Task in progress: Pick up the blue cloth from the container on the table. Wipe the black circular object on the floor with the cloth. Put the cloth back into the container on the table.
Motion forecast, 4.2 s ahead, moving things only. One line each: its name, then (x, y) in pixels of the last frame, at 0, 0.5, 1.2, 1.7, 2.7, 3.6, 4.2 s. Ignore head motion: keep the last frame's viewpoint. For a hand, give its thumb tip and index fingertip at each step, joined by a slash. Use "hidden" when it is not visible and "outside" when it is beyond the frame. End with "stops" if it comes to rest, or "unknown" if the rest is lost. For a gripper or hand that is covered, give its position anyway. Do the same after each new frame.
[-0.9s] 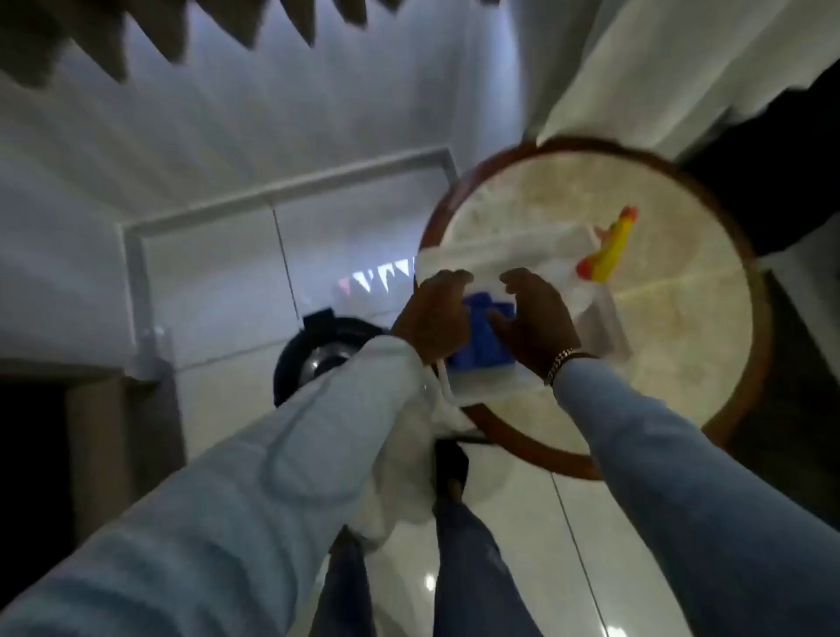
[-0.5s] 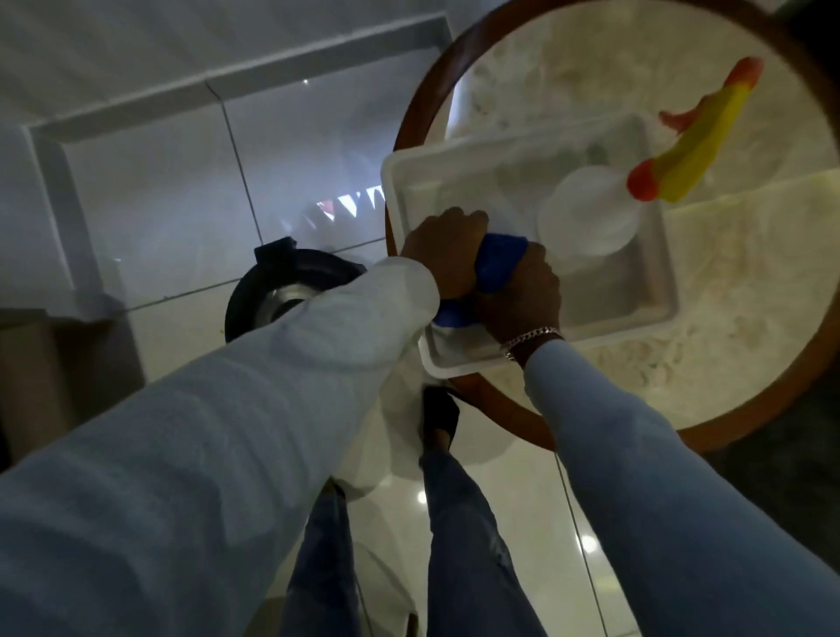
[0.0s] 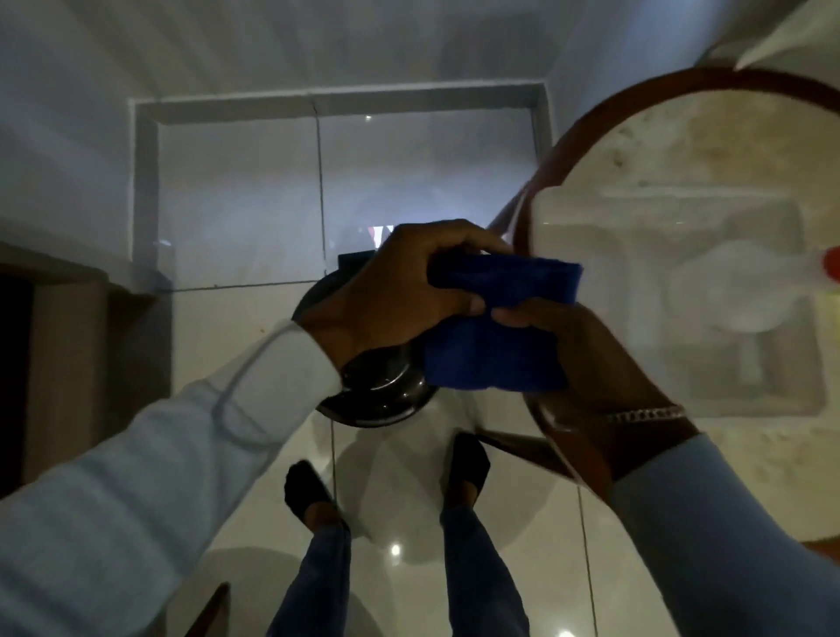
blue cloth: (500, 323) (387, 326) (390, 315) (385, 302) (341, 311) (367, 309) (380, 355)
left hand: (482, 301)/(501, 247) (349, 396)/(320, 308) (345, 391)/(325, 306) (345, 391)/(323, 307) (338, 395)/(314, 304) (340, 395)/(316, 307) (355, 375)/(325, 310)
right hand: (490, 320)/(481, 282) (378, 355)/(393, 310) (375, 324)/(404, 292) (371, 311)/(390, 280) (318, 336)/(328, 302) (349, 316)/(360, 286) (380, 348)/(401, 308)

